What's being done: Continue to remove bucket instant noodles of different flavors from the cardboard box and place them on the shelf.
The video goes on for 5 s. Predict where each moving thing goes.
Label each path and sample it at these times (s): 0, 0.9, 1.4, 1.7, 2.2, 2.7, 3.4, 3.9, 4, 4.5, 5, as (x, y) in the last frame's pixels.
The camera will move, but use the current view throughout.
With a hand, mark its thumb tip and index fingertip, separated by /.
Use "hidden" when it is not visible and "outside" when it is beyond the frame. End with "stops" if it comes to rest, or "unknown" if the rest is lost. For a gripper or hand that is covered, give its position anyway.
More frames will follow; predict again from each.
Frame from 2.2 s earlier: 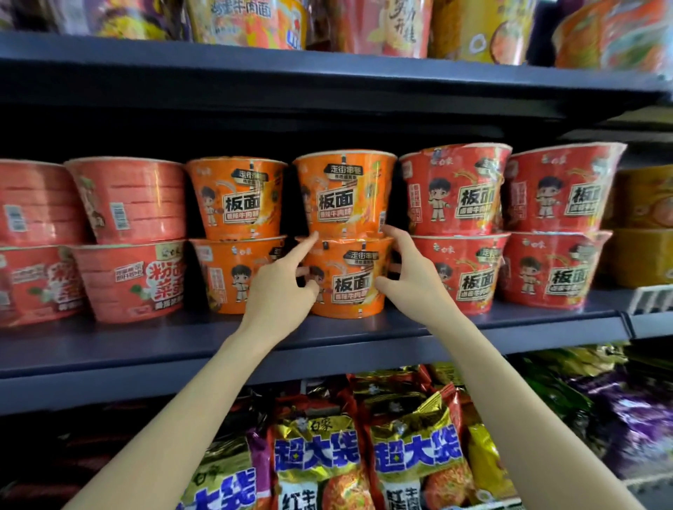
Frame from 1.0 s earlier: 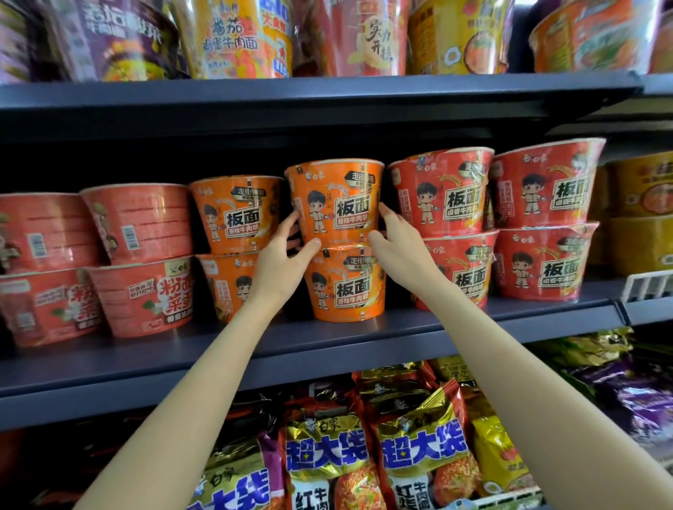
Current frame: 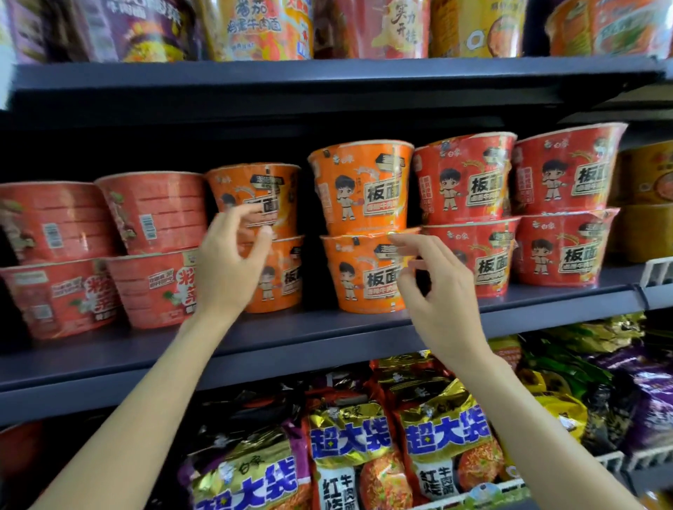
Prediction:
orange noodle bucket: (269, 276) (243, 284) (257, 285) stops
pink noodle bucket: (156, 212) (156, 212) (156, 212) (156, 212) (156, 212) (156, 212) (156, 212) (144, 213) (128, 213) (134, 210) (134, 209)
pink noodle bucket: (156, 289) (156, 289) (156, 289) (156, 289) (156, 289) (156, 289) (149, 289) (151, 292) (129, 297) (112, 302) (63, 309)
left hand: (268, 224)/(260, 202) (235, 250)/(218, 224) (234, 251)/(215, 225) (203, 204)/(206, 196) (223, 223)/(198, 185) (227, 235)/(202, 191) (84, 290)/(68, 246) (121, 283)/(119, 252) (98, 282)/(103, 253) (96, 284)/(92, 251) (70, 256)/(91, 246)
right hand: (401, 264)/(388, 234) (237, 304)/(272, 248) (263, 298)/(291, 247) (261, 235)/(275, 186) (262, 212)/(296, 177) (271, 229)/(300, 184) (135, 294)/(151, 256) (138, 304)/(184, 242) (123, 321)/(153, 255) (130, 312)/(165, 255) (136, 281)/(164, 233)

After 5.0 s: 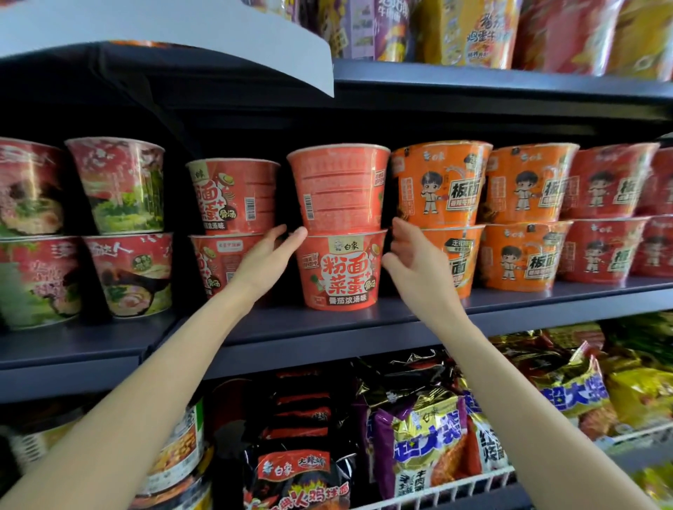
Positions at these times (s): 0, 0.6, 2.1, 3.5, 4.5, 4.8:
pink noodle bucket: (224, 266) (224, 266) (224, 266) (233, 279) (235, 280) (229, 281)
left hand: (304, 227)/(290, 219) (301, 183)/(285, 177) (337, 226)/(306, 198) (218, 261)/(169, 222) (210, 237)/(194, 224) (183, 205)/(154, 183)
right hand: (381, 250)/(394, 211) (343, 235)/(350, 189) (363, 276)/(380, 233) (245, 292)/(252, 241) (243, 289)/(270, 240) (274, 250)/(293, 212)

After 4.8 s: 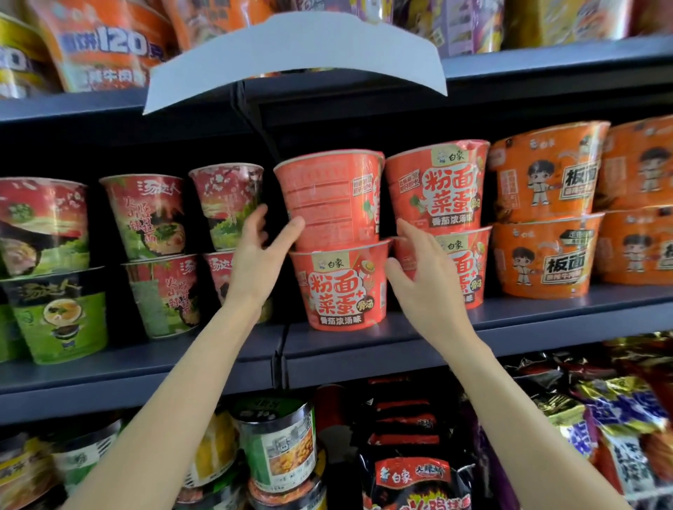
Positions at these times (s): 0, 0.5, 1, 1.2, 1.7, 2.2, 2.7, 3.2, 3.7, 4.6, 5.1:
red and green noodle cup: (226, 204) (226, 204) (226, 204) (226, 204) (226, 204) (226, 204) (226, 204) (225, 204) (223, 201) (227, 199) (208, 196)
red and green noodle cup: (224, 278) (224, 278) (224, 278) (224, 278) (224, 278) (224, 278) (243, 285) (248, 287) (242, 294) (234, 295) (234, 295)
left hand: (302, 217)/(267, 200) (306, 206)/(288, 191) (324, 223)/(303, 200) (324, 223)/(297, 199) (330, 219)/(292, 194) (293, 251)/(272, 216) (226, 293)/(194, 252) (224, 281)/(204, 237) (215, 277)/(194, 232) (207, 202)/(207, 187) (204, 198)/(208, 186)
right hand: (386, 253)/(398, 214) (329, 256)/(344, 202) (337, 244)/(365, 196) (338, 245)/(365, 195) (343, 246)/(370, 197) (359, 269)/(358, 225) (239, 296)/(259, 243) (224, 290)/(260, 233) (236, 287)/(264, 227) (222, 229)/(255, 181) (215, 238)/(218, 194)

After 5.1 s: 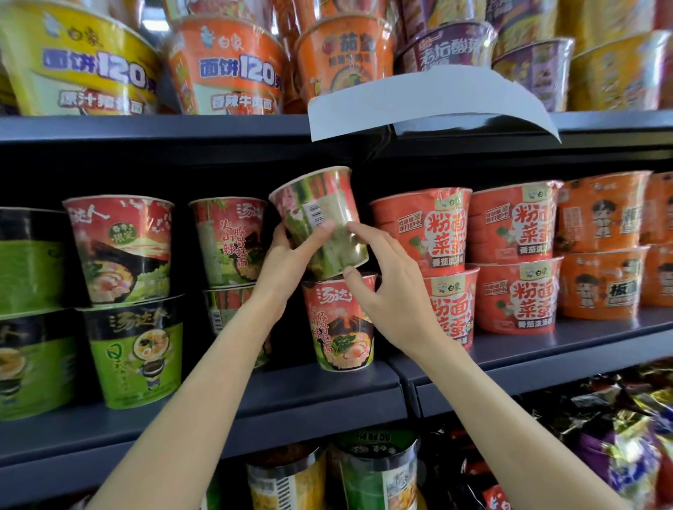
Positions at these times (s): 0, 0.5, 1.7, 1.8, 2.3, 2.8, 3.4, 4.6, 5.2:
red and green noodle cup: (321, 222) (336, 218) (333, 226) stops
red and green noodle cup: (230, 241) (230, 241) (230, 241) (230, 241) (230, 241) (230, 241) (232, 239) (245, 235) (248, 235)
red and green noodle cup: (231, 319) (231, 319) (231, 319) (231, 319) (231, 319) (231, 319) (244, 323) (261, 329) (258, 333)
left hand: (339, 224)/(307, 212) (299, 217)/(304, 204) (321, 249)/(297, 224) (322, 252)/(301, 228) (340, 255)/(302, 226) (343, 257)/(301, 226) (236, 310)/(203, 280) (250, 312)/(211, 271) (266, 260)/(205, 222)
right hand: (347, 263)/(349, 220) (326, 233)/(361, 214) (343, 243)/(367, 213) (344, 244)/(367, 213) (315, 338)/(383, 271) (330, 334)/(385, 273) (240, 341)/(276, 279) (248, 366)/(277, 295) (250, 350)/(290, 277)

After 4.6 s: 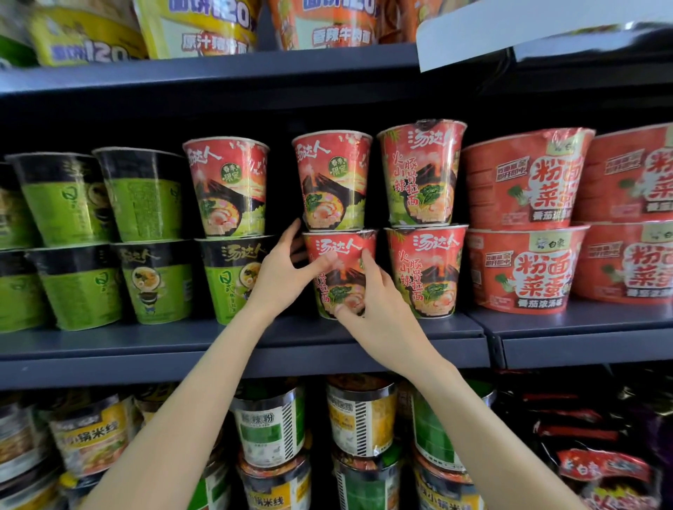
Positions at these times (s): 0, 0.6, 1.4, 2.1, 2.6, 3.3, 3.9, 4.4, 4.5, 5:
red and green noodle cup: (228, 187) (228, 187) (228, 187) (228, 187) (220, 187) (244, 187) (244, 184) (244, 184) (243, 185) (249, 184)
green and black noodle cup: (233, 279) (233, 279) (233, 279) (233, 279) (243, 280) (259, 280) (257, 279) (257, 280) (258, 279) (268, 278)
left hand: (336, 254)/(299, 215) (353, 205)/(295, 167) (344, 198)/(304, 171) (318, 201)/(289, 176) (218, 251)/(184, 208) (224, 207)/(221, 186) (249, 205)/(221, 170) (249, 204)/(220, 169) (244, 202)/(218, 171) (116, 246)/(91, 213)
right hand: (336, 301)/(363, 239) (337, 287)/(377, 223) (328, 284)/(386, 221) (326, 287)/(386, 221) (225, 290)/(275, 226) (224, 292)/(282, 227) (222, 295)/(279, 228) (220, 292)/(281, 226) (220, 293)/(286, 229) (163, 280)/(174, 244)

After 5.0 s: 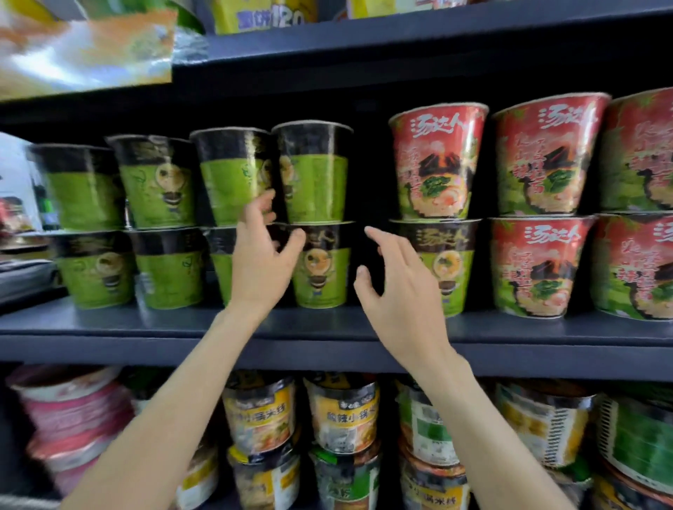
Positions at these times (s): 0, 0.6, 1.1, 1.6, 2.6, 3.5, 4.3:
green and black noodle cup: (313, 171) (315, 168) (340, 165) (336, 166) stops
green and black noodle cup: (320, 265) (318, 262) (339, 268) stops
green and black noodle cup: (233, 175) (233, 175) (233, 175) (233, 175) (233, 175) (233, 174) (218, 174)
green and black noodle cup: (223, 263) (223, 263) (223, 263) (223, 263) (223, 263) (243, 268) (244, 271)
left hand: (299, 226)/(274, 191) (301, 254)/(290, 219) (313, 191)/(299, 167) (350, 190)/(309, 157) (265, 181)/(251, 157) (221, 253)/(195, 220) (206, 210)/(187, 179)
right hand: (360, 264)/(367, 225) (293, 269)/(362, 217) (304, 280)/(380, 220) (308, 278)/(381, 219) (318, 260)/(370, 219) (240, 280)/(285, 230) (219, 281)/(280, 225)

